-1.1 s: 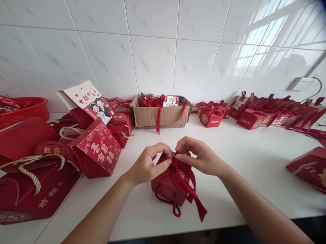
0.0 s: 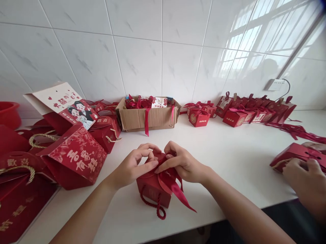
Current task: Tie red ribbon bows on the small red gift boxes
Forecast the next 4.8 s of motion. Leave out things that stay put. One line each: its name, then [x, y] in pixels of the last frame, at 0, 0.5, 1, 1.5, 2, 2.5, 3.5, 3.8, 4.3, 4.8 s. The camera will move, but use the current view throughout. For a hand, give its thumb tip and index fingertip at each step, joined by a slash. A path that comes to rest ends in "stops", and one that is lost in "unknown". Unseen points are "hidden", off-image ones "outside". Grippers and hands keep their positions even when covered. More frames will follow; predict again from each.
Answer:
left hand: [157, 160]/[151, 169] [151, 165]/[152, 168] [152, 164]/[151, 169] [153, 166]/[148, 168] [157, 163]/[152, 169] [158, 164]/[148, 167] [160, 159]/[145, 162] [160, 154]/[150, 162] [161, 157]/[143, 163] [161, 156]/[144, 164]
right hand: [170, 161]/[158, 174] [170, 158]/[158, 173] [168, 163]/[163, 156] [170, 160]/[161, 160] [172, 154]/[162, 162] [175, 155]/[161, 168] [175, 152]/[160, 161] [175, 150]/[163, 153] [174, 152]/[168, 150] [172, 149]/[171, 149]

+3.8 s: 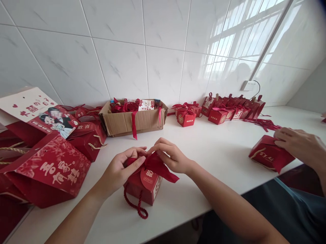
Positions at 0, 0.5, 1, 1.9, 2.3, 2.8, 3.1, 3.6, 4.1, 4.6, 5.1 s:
small red gift box with ribbon bow and cord handle: [144, 181] [143, 181] [146, 182] [148, 182] [148, 182] [148, 179] [146, 180] [148, 180] [152, 174] [164, 165] [214, 124]
left hand: [145, 157]/[135, 166] [147, 161]/[129, 168] [147, 160]/[129, 169] [148, 163]/[130, 171] [148, 164]/[130, 171] [138, 152]/[144, 159] [133, 157]/[133, 165] [134, 152]/[143, 153] [136, 153]/[142, 154] [124, 142]/[136, 144] [128, 143]/[135, 146]
right hand: [160, 152]/[148, 156] [160, 153]/[154, 152] [157, 152]/[156, 151] [159, 151]/[168, 147] [158, 149]/[171, 146] [161, 148]/[159, 146] [147, 158]/[145, 157] [143, 168]/[146, 166] [145, 165]/[150, 165] [161, 154]/[163, 156] [174, 140]/[172, 136]

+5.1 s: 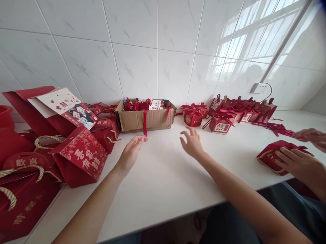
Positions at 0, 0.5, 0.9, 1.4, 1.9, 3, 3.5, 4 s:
gift box with cartoon wedding couple: [69, 113] [69, 113] [62, 115] [80, 102] [163, 142] [144, 153] [135, 154] [134, 155]
left hand: [143, 137]/[148, 140] [133, 141]/[130, 133] [42, 105]/[3, 98] [61, 92]/[19, 68] [155, 135]/[142, 121] [133, 134]/[135, 129] [127, 132]/[125, 122] [125, 134]/[126, 132]
right hand: [182, 138]/[180, 134] [176, 148]/[174, 145] [174, 148]/[173, 146] [175, 148]/[173, 145] [181, 138]/[181, 128] [152, 116]/[152, 107] [156, 123]/[157, 124] [117, 108]/[120, 105]

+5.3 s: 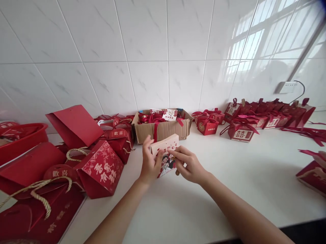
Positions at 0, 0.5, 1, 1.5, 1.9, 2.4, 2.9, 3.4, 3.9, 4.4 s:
gift box with cartoon wedding couple: [167, 156] [166, 151] [166, 153] [166, 153] [167, 154] [167, 153] [169, 159] [171, 167] [173, 168] [174, 168]
tan handle strap: [178, 171] [175, 176] [174, 174] [175, 174] [182, 178] [180, 189] [183, 166] [177, 161] hidden hidden
left hand: [162, 151]/[155, 140] [169, 163]/[172, 161] [167, 162]/[171, 161] [169, 163]/[173, 162] [171, 165]/[173, 168] [169, 167]/[172, 169] [165, 151]/[159, 138] [169, 158]/[168, 155] [171, 160]/[170, 159] [181, 170]/[168, 162]
right hand: [177, 160]/[166, 151] [176, 165]/[168, 153] [175, 165]/[169, 156] [177, 166]/[175, 167] [177, 170]/[174, 168] [178, 172]/[177, 169] [182, 154]/[183, 153] [177, 162]/[176, 162] [178, 160]/[178, 159] [176, 161]/[184, 159]

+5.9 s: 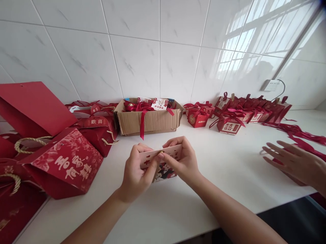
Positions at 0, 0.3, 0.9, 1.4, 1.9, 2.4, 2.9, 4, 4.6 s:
gift box with cartoon wedding couple: [162, 166] [162, 165] [175, 151] [167, 152] [168, 151] [163, 154] [163, 156] [161, 151] [161, 153]
tan handle strap: hidden hidden [161, 143] [134, 145] [151, 160] [145, 162] [148, 168] stops
left hand: [160, 157]/[151, 156] [153, 154]/[151, 149] [154, 149]/[151, 149] [130, 140]/[121, 135] [150, 154]/[157, 149] [153, 154]/[156, 152] [154, 163]/[160, 159] stops
right hand: [161, 156]/[171, 148] [161, 152]/[172, 149] [176, 137]/[187, 140] [160, 160]/[169, 161] [163, 159]/[170, 161] [162, 160]/[170, 162] [162, 161]/[171, 162] [162, 158]/[165, 162] [162, 157]/[167, 163]

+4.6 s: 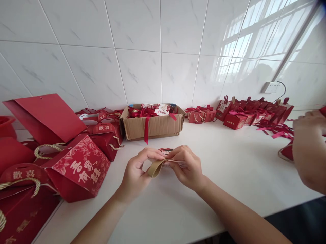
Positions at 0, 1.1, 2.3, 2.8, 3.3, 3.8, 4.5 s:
gift box with cartoon wedding couple: [167, 156] [175, 143] [189, 130] stops
tan handle strap: [155, 168] [172, 122] [189, 115] [189, 115] [189, 115] [189, 115] hidden
red floral gift box with gold characters: [79, 169] [79, 169] [125, 162] [156, 173] [153, 178] [155, 180] [152, 175]
left hand: [161, 164]/[163, 161] [151, 157]/[146, 142] [121, 149]/[99, 124] [154, 155]/[151, 154] [147, 156]/[147, 159] [149, 157]/[149, 162] [145, 151]/[147, 150]
right hand: [168, 160]/[172, 165] [180, 153]/[184, 143] [174, 147]/[178, 136] [170, 154]/[167, 144] [163, 133]/[158, 142] [157, 126]/[154, 116] [167, 138]/[160, 135]

